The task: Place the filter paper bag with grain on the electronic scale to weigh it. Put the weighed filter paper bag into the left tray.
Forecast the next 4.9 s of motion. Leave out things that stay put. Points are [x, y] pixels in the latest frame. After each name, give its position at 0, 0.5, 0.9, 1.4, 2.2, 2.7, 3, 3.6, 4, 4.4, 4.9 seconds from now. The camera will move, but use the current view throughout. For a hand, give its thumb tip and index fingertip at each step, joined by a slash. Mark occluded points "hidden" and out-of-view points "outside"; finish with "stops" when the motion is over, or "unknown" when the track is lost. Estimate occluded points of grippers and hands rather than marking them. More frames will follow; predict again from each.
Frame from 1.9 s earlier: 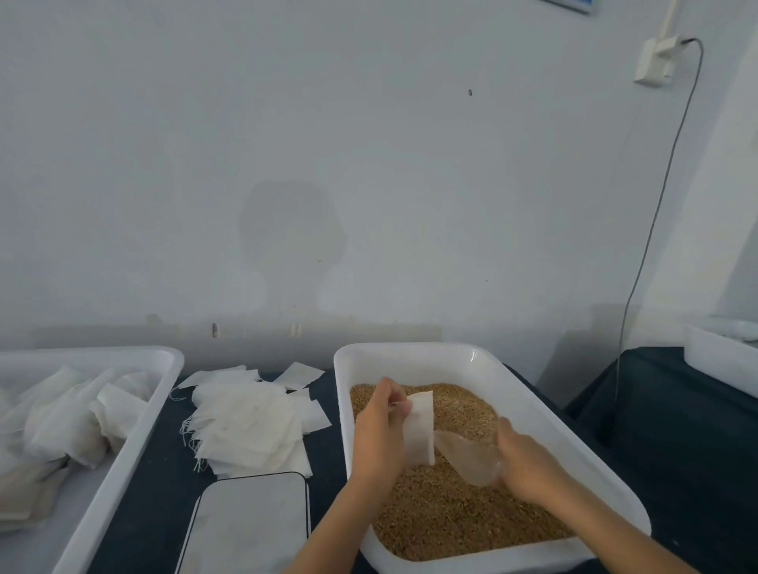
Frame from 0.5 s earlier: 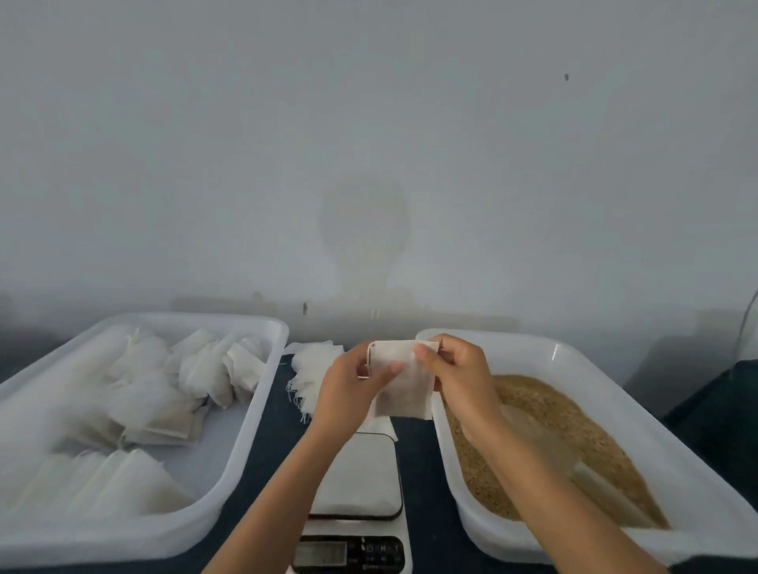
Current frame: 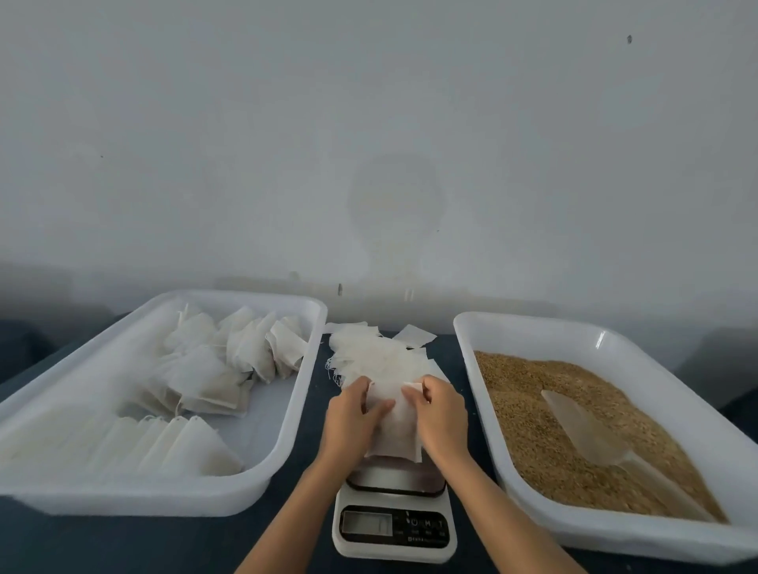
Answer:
white filter paper bag: [393, 421] [394, 425] [394, 425] [395, 422] [251, 387] [210, 442] [223, 431] [230, 449] stops
white filter paper bag: hidden hidden hidden hidden hidden hidden hidden hidden [360, 356] [376, 319] [525, 360]
left hand: [389, 398]/[368, 407] [325, 393]/[339, 394] [319, 398]/[336, 395] [384, 396]/[378, 385] [245, 344]/[237, 346] [213, 442]/[216, 421] [225, 436]/[221, 408] [280, 354]/[274, 359] [276, 361]/[275, 365] [290, 335]/[292, 335] [514, 337]/[506, 340]
right hand: [405, 382]/[423, 405] [439, 393]/[435, 385] [443, 401]/[439, 393] [415, 399]/[415, 391] [287, 351]/[263, 354] [236, 458]/[241, 460] [244, 426]/[233, 436] [368, 356]/[371, 352] [363, 349]/[369, 356] [396, 311]/[397, 323] [536, 351]/[530, 361]

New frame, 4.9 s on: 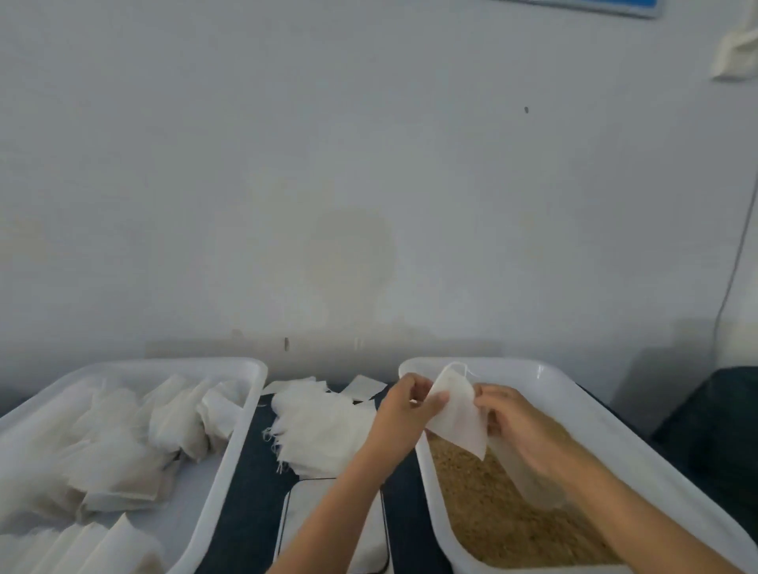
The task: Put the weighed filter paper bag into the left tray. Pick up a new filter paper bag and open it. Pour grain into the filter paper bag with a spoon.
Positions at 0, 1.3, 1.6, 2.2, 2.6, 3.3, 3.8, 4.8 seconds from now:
clear plastic scoop: [535, 483] [535, 483] [535, 483] [535, 483] [535, 483] [535, 483] [529, 479] [523, 512]
white filter paper bag: [458, 411] [502, 459] [507, 464] [519, 483] [526, 482] [509, 439] [476, 414] [475, 412]
left hand: [445, 388]/[438, 391] [501, 424]/[502, 438] [497, 425]/[504, 442] [504, 441]/[499, 441] [509, 440]/[500, 447] [508, 422]/[499, 443] [463, 429]/[483, 404] [458, 427]/[480, 403]
right hand: [468, 399]/[463, 410] [495, 422]/[484, 444] [500, 419]/[486, 445] [499, 436]/[508, 460] [513, 444]/[525, 459] [521, 457]/[515, 450] [556, 503]/[562, 476] [552, 505]/[546, 498]

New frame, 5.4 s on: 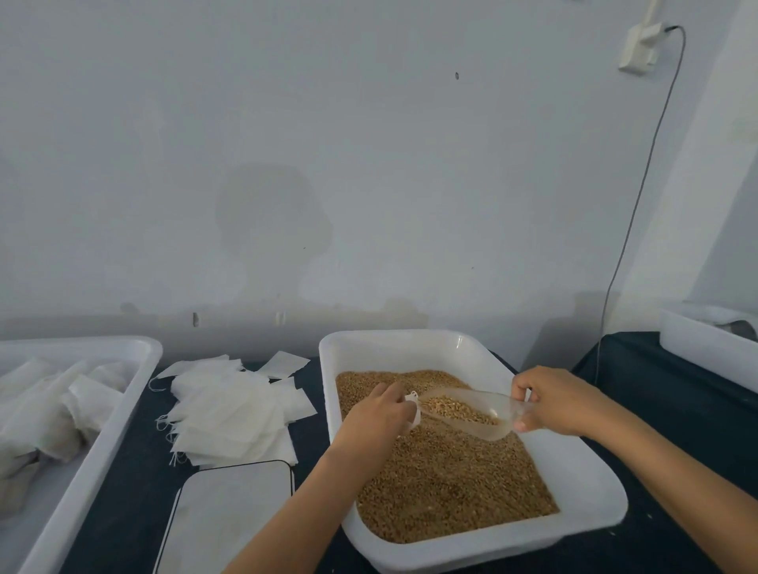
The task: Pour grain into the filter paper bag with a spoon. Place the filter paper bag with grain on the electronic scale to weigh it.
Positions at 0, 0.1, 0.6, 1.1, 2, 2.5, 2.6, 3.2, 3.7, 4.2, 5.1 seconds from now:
clear plastic scoop: [476, 413] [472, 412] [464, 399] [459, 402] [441, 450] [438, 448] stops
white filter paper bag: [412, 411] [413, 411] [410, 421] [407, 425] [385, 392] [344, 407] [319, 419] [233, 479] [233, 483] [233, 483] [134, 429]
left hand: [394, 418]/[411, 412] [401, 418]/[413, 413] [410, 420]/[416, 413] [405, 416]/[411, 409] [373, 363]/[374, 372] [336, 366]/[338, 370] [299, 379]/[286, 360] [219, 454]/[189, 479] [171, 451]/[162, 445] [173, 455]/[169, 448] [128, 385]/[120, 401]
right hand: [505, 428]/[512, 413] [501, 422]/[506, 407] [501, 378]/[494, 376] [497, 389]/[492, 385] [478, 457]/[476, 468] [360, 398]/[353, 391] [332, 395]/[335, 404] [245, 447]/[258, 463] [285, 440]/[284, 421] [295, 441]/[291, 429] [145, 387]/[147, 361]

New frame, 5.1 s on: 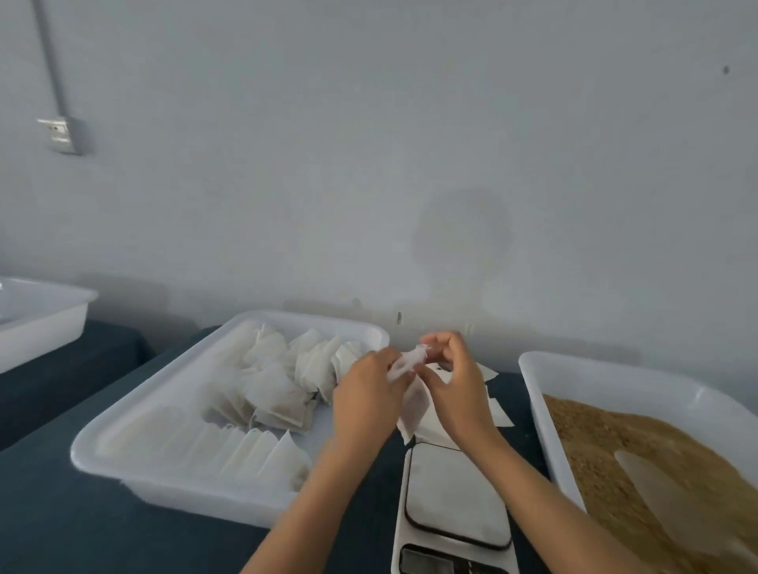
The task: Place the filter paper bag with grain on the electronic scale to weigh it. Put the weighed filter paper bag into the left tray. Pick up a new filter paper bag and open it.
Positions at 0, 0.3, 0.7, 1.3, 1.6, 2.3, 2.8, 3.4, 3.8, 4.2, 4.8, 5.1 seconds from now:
white filter paper bag: [411, 393] [322, 424] [297, 470] [308, 459] [330, 461] stops
white filter paper bag: hidden hidden hidden hidden hidden [420, 376] [530, 382] [654, 480] [651, 477] [645, 476] [660, 468] [667, 458]
left hand: [406, 360]/[401, 370] [313, 395]/[309, 397] [301, 475]/[304, 461] [315, 456]/[312, 436] [341, 383]/[336, 378] [360, 358]/[361, 353] [501, 359]/[492, 371] [659, 430]/[671, 459] [663, 433]/[666, 456] [655, 431]/[666, 459] [631, 440]/[652, 437] [677, 448]/[654, 459]
right hand: [413, 364]/[419, 345] [349, 376]/[335, 379] [306, 471]/[310, 464] [332, 439]/[314, 452] [436, 374]/[422, 372] [445, 370]/[436, 379] [535, 365]/[518, 369] [646, 426]/[632, 450] [647, 439]/[632, 447] [651, 435]/[628, 444] [661, 441]/[671, 467] [670, 446]/[672, 468]

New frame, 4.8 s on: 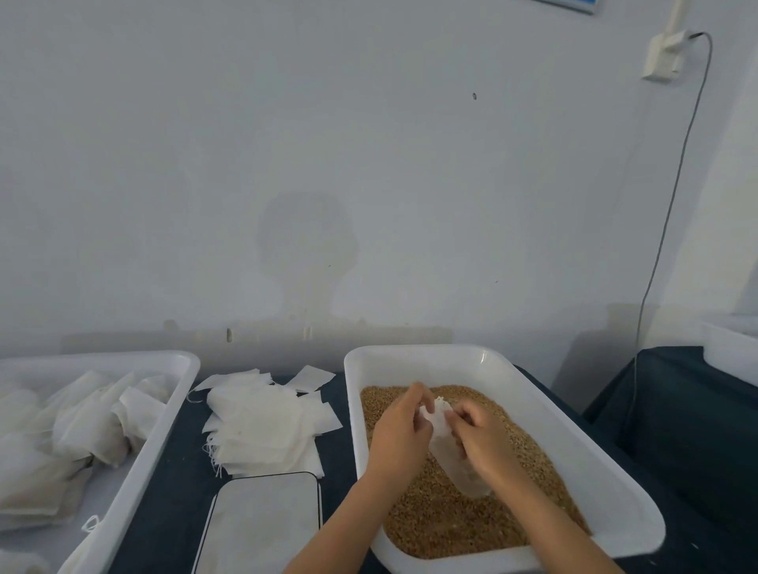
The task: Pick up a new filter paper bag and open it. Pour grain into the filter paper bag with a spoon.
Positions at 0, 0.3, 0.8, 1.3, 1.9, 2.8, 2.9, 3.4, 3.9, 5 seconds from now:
clear plastic scoop: [470, 477] [470, 477] [469, 466] [474, 473] [470, 470] [476, 408] [473, 406] [468, 392] [463, 477] [453, 477]
white filter paper bag: [442, 436] [446, 425] [431, 469] [407, 396] [415, 414] [431, 433] [430, 432] [423, 422] [408, 419] [336, 407]
left hand: [420, 417]/[432, 411] [449, 415]/[438, 429] [433, 402]/[426, 414] [409, 397]/[412, 398] [414, 403]/[418, 407] [440, 431]/[436, 423] [440, 430]/[435, 424] [426, 415]/[425, 417] [401, 386]/[397, 394] [331, 366]/[326, 375]
right hand: [444, 410]/[450, 432] [450, 413]/[450, 433] [478, 489]/[490, 481] [505, 450]/[498, 445] [503, 483]/[507, 465] [507, 402]/[509, 389] [509, 394]/[505, 385] [512, 367]/[495, 360] [500, 462]/[502, 474] [496, 458]/[476, 454]

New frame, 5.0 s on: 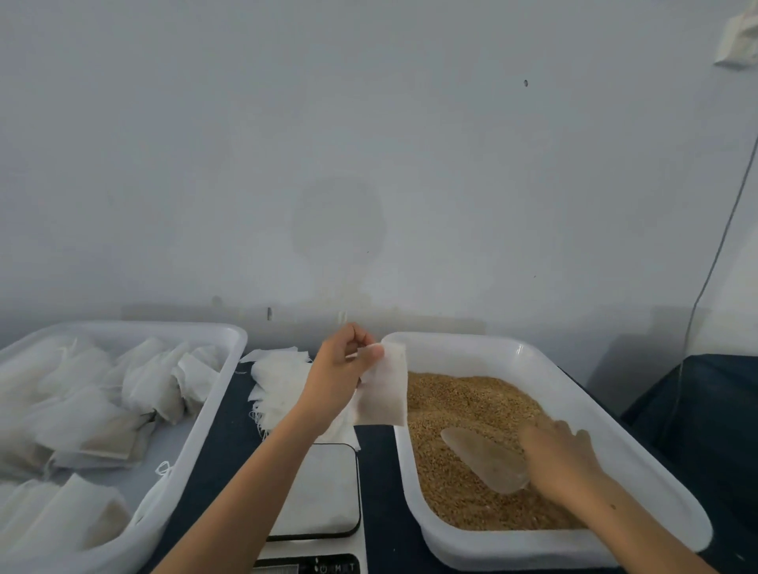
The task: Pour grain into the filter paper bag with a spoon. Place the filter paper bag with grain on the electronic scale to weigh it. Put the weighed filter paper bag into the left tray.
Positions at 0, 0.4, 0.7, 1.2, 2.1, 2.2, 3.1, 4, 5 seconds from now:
white filter paper bag: [149, 498] [149, 498] [149, 498] [149, 498] [149, 498] [149, 498] [149, 498] [120, 524] hidden
white filter paper bag: [381, 385] [318, 430] [300, 453] [308, 456] [311, 458] [311, 457] [34, 434] [34, 474] [117, 501]
left hand: [378, 346]/[374, 354] [307, 390]/[301, 398] [291, 412]/[293, 414] [279, 418]/[271, 396] [302, 427]/[284, 412] [314, 440]/[289, 413] [7, 388]/outside [19, 428]/[12, 437] [135, 405]/[129, 401]
right hand: [534, 448]/[514, 442] [310, 424]/[326, 393] [302, 438]/[317, 447] [347, 427]/[346, 409] [330, 431]/[337, 416] [320, 433]/[330, 414] [120, 447]/[141, 456] [99, 504]/[90, 478] [289, 370]/[283, 367]

